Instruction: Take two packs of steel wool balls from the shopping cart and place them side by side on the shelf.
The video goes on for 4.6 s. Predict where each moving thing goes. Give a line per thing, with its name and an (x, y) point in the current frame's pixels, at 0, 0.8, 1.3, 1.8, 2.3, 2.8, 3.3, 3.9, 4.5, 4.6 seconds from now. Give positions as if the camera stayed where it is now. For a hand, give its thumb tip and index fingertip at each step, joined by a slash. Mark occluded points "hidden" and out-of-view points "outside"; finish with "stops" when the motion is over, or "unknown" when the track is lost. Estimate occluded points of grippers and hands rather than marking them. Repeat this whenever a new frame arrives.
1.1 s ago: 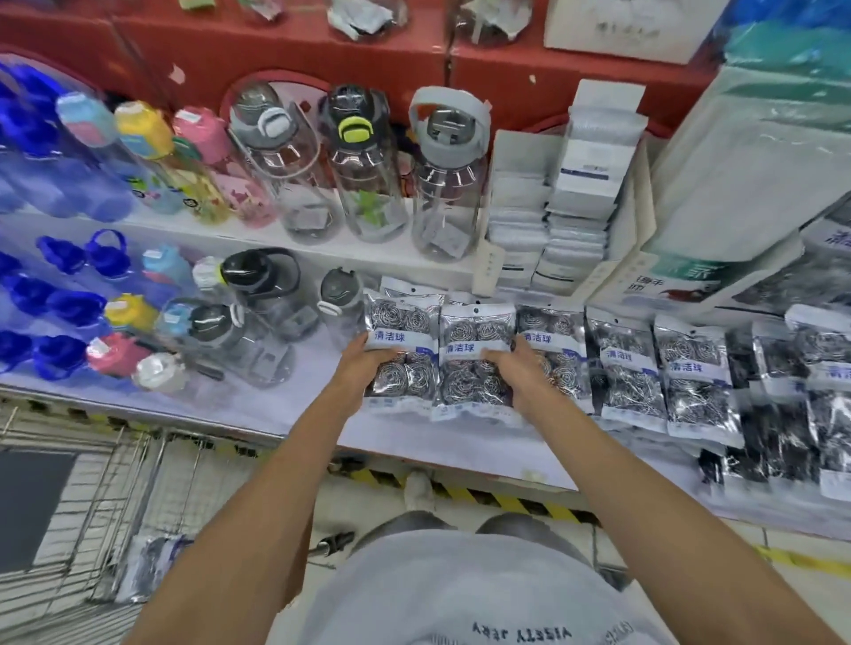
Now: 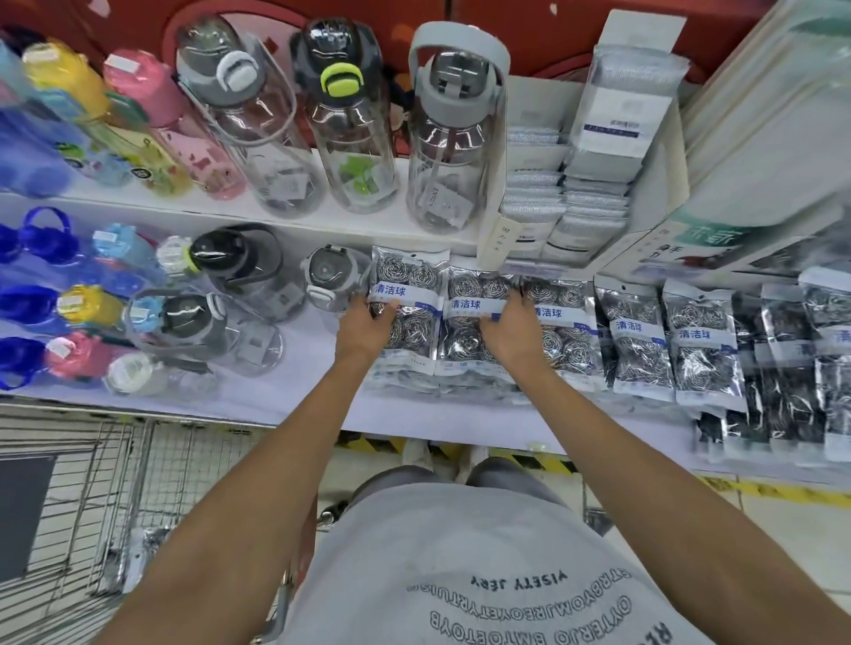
pack of steel wool balls: (144, 556) (144, 556) (144, 556) (144, 556) (144, 556) (152, 567) (162, 561) (165, 553) (163, 546) (150, 551)
pack of steel wool balls: hidden (268, 501) (268, 501) (268, 501) (268, 501) (268, 501) (210, 502) (186, 491) (188, 479) (185, 478)
left hand: (396, 299)/(376, 298) (319, 490)/(299, 478) outside outside/(154, 644) (165, 593)/(164, 600) (186, 574)/(188, 573) (183, 563)/(178, 574) (173, 551)/(176, 578) (173, 542)/(167, 546) (160, 550)/(153, 553)
right hand: (484, 321)/(507, 300) (407, 431)/(397, 387) (301, 562)/(291, 533) (220, 544)/(213, 519) (249, 493)/(250, 474) (252, 498)/(236, 483) (216, 479)/(214, 490) (184, 498)/(185, 480) (165, 484)/(194, 468) (168, 481)/(192, 468)

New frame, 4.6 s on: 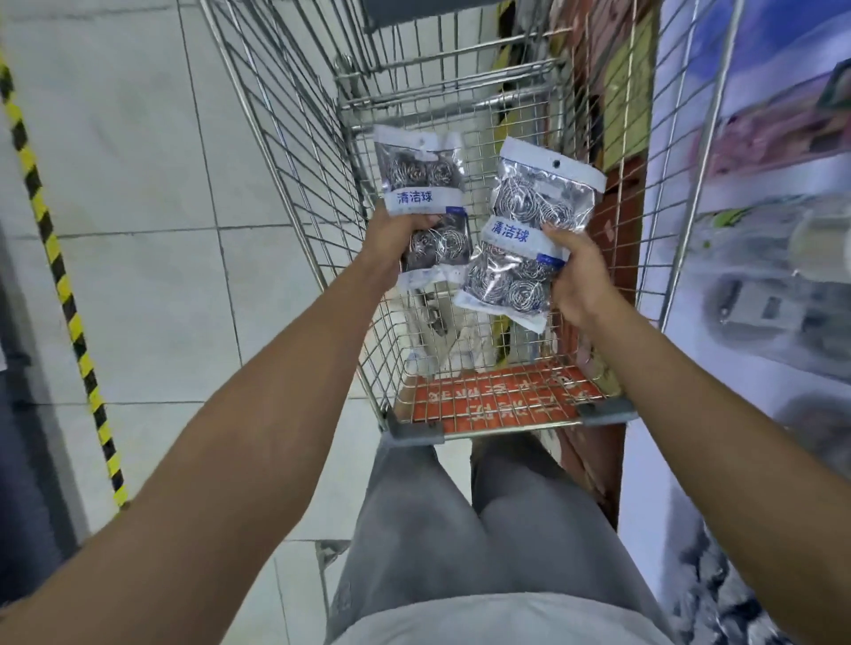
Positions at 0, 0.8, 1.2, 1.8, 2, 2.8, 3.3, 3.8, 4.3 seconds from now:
pack of steel wool balls: (423, 205) (451, 314) (566, 552) outside outside outside outside outside outside
pack of steel wool balls: (529, 234) (642, 544) outside outside outside outside outside outside outside
left hand: (435, 235)/(423, 212) (424, 482)/(421, 410) outside outside outside outside outside outside outside
right hand: (539, 230)/(541, 234) (666, 571)/(665, 549) outside outside outside outside outside outside outside

